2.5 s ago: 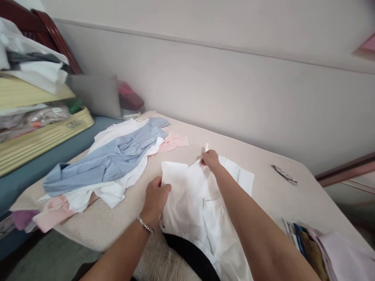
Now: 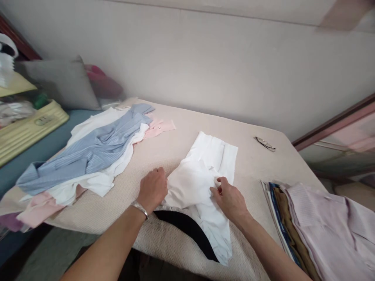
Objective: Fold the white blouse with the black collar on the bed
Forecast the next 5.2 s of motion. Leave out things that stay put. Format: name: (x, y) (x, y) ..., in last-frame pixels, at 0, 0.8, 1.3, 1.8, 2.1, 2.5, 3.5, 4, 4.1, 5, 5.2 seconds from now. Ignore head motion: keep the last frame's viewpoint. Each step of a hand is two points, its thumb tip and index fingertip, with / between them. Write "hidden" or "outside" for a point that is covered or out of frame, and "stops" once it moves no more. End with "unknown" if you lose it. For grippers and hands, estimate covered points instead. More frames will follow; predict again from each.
white blouse with black collar: (198, 190) (199, 187) (198, 185) (197, 184) (196, 186) (202, 184) (209, 189) stops
left hand: (167, 179)/(166, 178) (194, 200)/(185, 179) (197, 202)/(186, 180) (197, 207)/(189, 183) (197, 207)/(188, 184) (208, 213)/(203, 190) (194, 195)/(194, 181) (150, 222)/(164, 205) (150, 221)/(164, 204) (161, 195)/(157, 197) (158, 195)/(158, 194)
right hand: (214, 187)/(216, 183) (206, 144)/(211, 141) (198, 138)/(201, 133) (195, 135)/(203, 130) (188, 139)/(195, 134) (230, 165)/(231, 157) (237, 215)/(239, 192) (242, 273)/(219, 233) (243, 277)/(217, 236) (235, 254)/(232, 257) (239, 259)/(233, 258)

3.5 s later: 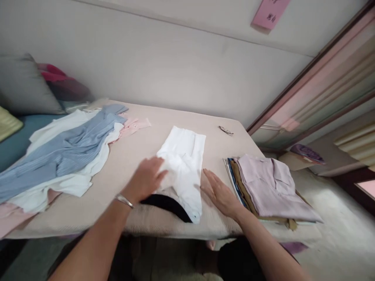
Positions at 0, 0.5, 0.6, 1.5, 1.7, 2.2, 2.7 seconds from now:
white blouse with black collar: (179, 168) (181, 171) (181, 172) (181, 172) (182, 171) (183, 171) (185, 203)
left hand: (168, 174)/(168, 165) (133, 208)/(146, 192) (133, 207)/(145, 191) (141, 184)/(138, 187) (139, 185)/(139, 184) (138, 201)/(152, 193) (141, 244)/(150, 235)
right hand: (203, 184)/(203, 168) (209, 224)/(191, 201) (210, 226)/(190, 204) (203, 212)/(202, 215) (206, 215)/(202, 216) (202, 217)/(188, 208) (227, 234)/(221, 241)

